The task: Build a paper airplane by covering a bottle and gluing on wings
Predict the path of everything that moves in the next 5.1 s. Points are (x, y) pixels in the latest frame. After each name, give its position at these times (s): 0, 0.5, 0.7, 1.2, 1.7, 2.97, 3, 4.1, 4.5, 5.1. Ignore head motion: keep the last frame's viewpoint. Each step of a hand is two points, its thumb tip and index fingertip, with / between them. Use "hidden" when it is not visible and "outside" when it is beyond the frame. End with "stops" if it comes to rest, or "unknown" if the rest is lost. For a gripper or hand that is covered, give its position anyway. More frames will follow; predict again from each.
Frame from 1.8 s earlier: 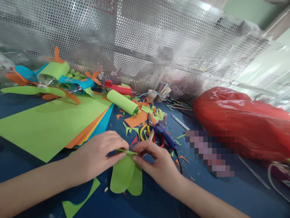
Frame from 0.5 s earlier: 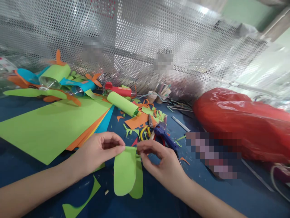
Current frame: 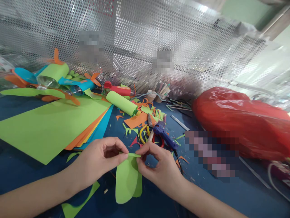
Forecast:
bottle wrapped in green paper: (123, 104) (123, 104) (123, 104) (123, 104) (123, 104) (114, 111) (116, 114) (113, 132) (108, 126) (101, 117)
green paper wing: (126, 178) (127, 177) (128, 176) (126, 172) (143, 171) (153, 162) (153, 162) (155, 157) (151, 158) (144, 174)
left hand: (129, 154)/(127, 156) (128, 155)/(127, 156) (128, 154)/(128, 152) (126, 151)/(127, 151) (118, 115)/(118, 107) (97, 117)/(95, 103) (97, 120)/(95, 105) (85, 142)/(94, 117) (87, 133)/(90, 115) (88, 124)/(85, 110)
right hand: (140, 158)/(138, 158) (134, 157)/(133, 156) (135, 157)/(133, 157) (135, 157)/(133, 154) (139, 151)/(138, 149) (143, 142)/(143, 143) (143, 142)/(143, 141) (144, 134)/(142, 133) (143, 135)/(142, 131) (137, 152)/(140, 150)

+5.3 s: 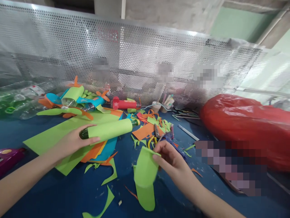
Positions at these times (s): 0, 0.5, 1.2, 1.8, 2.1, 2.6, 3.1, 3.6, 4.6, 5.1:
bottle wrapped in green paper: (111, 130) (117, 129) (118, 144) (116, 148) (111, 133) (111, 129) (116, 133) stops
green paper wing: (146, 167) (136, 146) stops
dark blue hot glue gun: (172, 146) (172, 146) hidden hidden (169, 140) (173, 137) (168, 158) (168, 156) (161, 161) (164, 158)
left hand: (102, 134)/(96, 126) (104, 140)/(100, 121) (100, 138)/(103, 148) (98, 157)/(103, 129) (96, 139)/(94, 125) (99, 135)/(92, 123) (104, 138)/(101, 128) (104, 139)/(102, 128) stops
right hand: (152, 153)/(156, 153) (148, 157)/(145, 143) (155, 149)/(162, 127) (154, 147)/(153, 139) (168, 138)/(172, 135) (171, 143)/(172, 143) (157, 163)/(156, 149) (157, 162)/(158, 145) (152, 167)/(150, 154) (153, 162)/(153, 154)

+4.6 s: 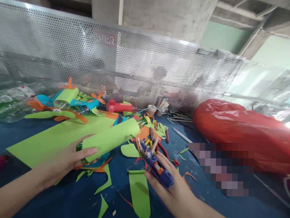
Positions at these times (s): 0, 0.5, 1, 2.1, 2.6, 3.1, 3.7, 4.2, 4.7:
bottle wrapped in green paper: (112, 139) (111, 139) (112, 139) (112, 140) (110, 136) (109, 136) (110, 137) (110, 137) (115, 151)
green paper wing: (140, 194) (140, 194) (140, 194) (140, 194) (140, 194) (140, 194) (143, 184) (140, 189) (138, 183)
dark blue hot glue gun: (156, 167) (160, 163) (157, 166) (154, 167) (165, 147) (169, 153) (170, 155) stops
left hand: (99, 145)/(97, 133) (100, 145)/(97, 133) (101, 146)/(97, 134) (101, 147)/(98, 135) (97, 143)/(95, 132) (97, 141)/(97, 133) (97, 143)/(95, 132) (97, 143)/(94, 131) (99, 153)/(102, 139)
right hand: (147, 172)/(145, 159) (149, 167)/(148, 159) (149, 170)/(149, 172) (146, 170)/(147, 175) (162, 153)/(162, 149) (165, 152)/(168, 151) (148, 167)/(143, 163) (146, 167)/(142, 165) (147, 173)/(141, 164)

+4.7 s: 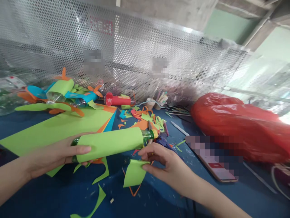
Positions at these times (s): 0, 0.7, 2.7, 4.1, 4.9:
bottle wrapped in green paper: (112, 144) (114, 141) (116, 145) (122, 140) (125, 162)
green paper wing: (135, 173) (147, 159) (153, 163) (157, 139) (122, 126)
left hand: (95, 145)/(99, 132) (99, 146)/(93, 133) (106, 154)/(99, 132) (111, 157)/(107, 134) (100, 127)/(97, 115)
right hand: (144, 164)/(139, 155) (151, 145)/(156, 143) (149, 143)/(156, 143) (137, 171)/(134, 141) (149, 182)/(132, 147)

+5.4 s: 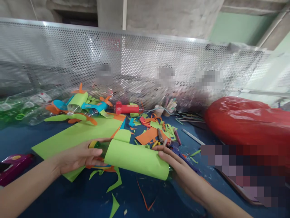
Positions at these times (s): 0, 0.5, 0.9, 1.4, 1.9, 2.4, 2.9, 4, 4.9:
bottle wrapped in green paper: (133, 159) (132, 167) (131, 167) (119, 134) (123, 138) (123, 138) (129, 145) (133, 147) (128, 140)
green paper wing: (140, 150) (140, 150) (140, 150) (140, 150) (138, 152) (122, 181) (128, 176) (121, 172) (129, 180)
green paper wing: (122, 136) (117, 141) (117, 142) (108, 125) (110, 127) (110, 128) (113, 132) (116, 135) (112, 131)
left hand: (105, 149)/(114, 140) (109, 166)/(115, 154) (107, 167)/(111, 153) (101, 133)/(104, 135) (107, 141)/(105, 134) (108, 143)/(107, 134) (113, 152)/(107, 139) (117, 153)/(115, 141) (113, 148)/(108, 137)
right hand: (158, 150)/(153, 149) (163, 147)/(151, 150) (167, 145)/(152, 148) (158, 150)/(154, 150) (149, 162)/(145, 159) (146, 171)/(132, 168) (142, 177)/(134, 180) (135, 161)/(130, 162) (162, 157)/(164, 159)

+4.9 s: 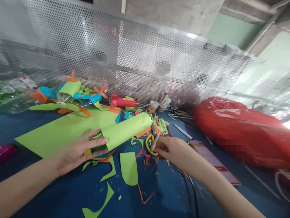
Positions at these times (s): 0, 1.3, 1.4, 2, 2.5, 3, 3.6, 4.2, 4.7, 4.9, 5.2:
dark blue hot glue gun: hidden (144, 173) (143, 173) (145, 169) (147, 165) (139, 177) (147, 168) (154, 153) (160, 153) (159, 146) (159, 146)
left hand: (109, 139)/(103, 129) (110, 135)/(104, 129) (110, 135)/(105, 129) (109, 136)/(105, 131) (109, 136)/(104, 130) (111, 136)/(108, 132) (110, 136)/(105, 131) (109, 136)/(105, 131) (110, 136)/(108, 132) stops
right hand: (156, 148)/(157, 150) (135, 186)/(136, 176) (134, 188)/(135, 177) (136, 175)/(138, 173) (137, 169)/(140, 168) (127, 187)/(133, 181) (137, 173)/(137, 169) (153, 160)/(153, 152) (155, 147)/(155, 147) (133, 152)/(128, 148) (133, 156)/(131, 153)

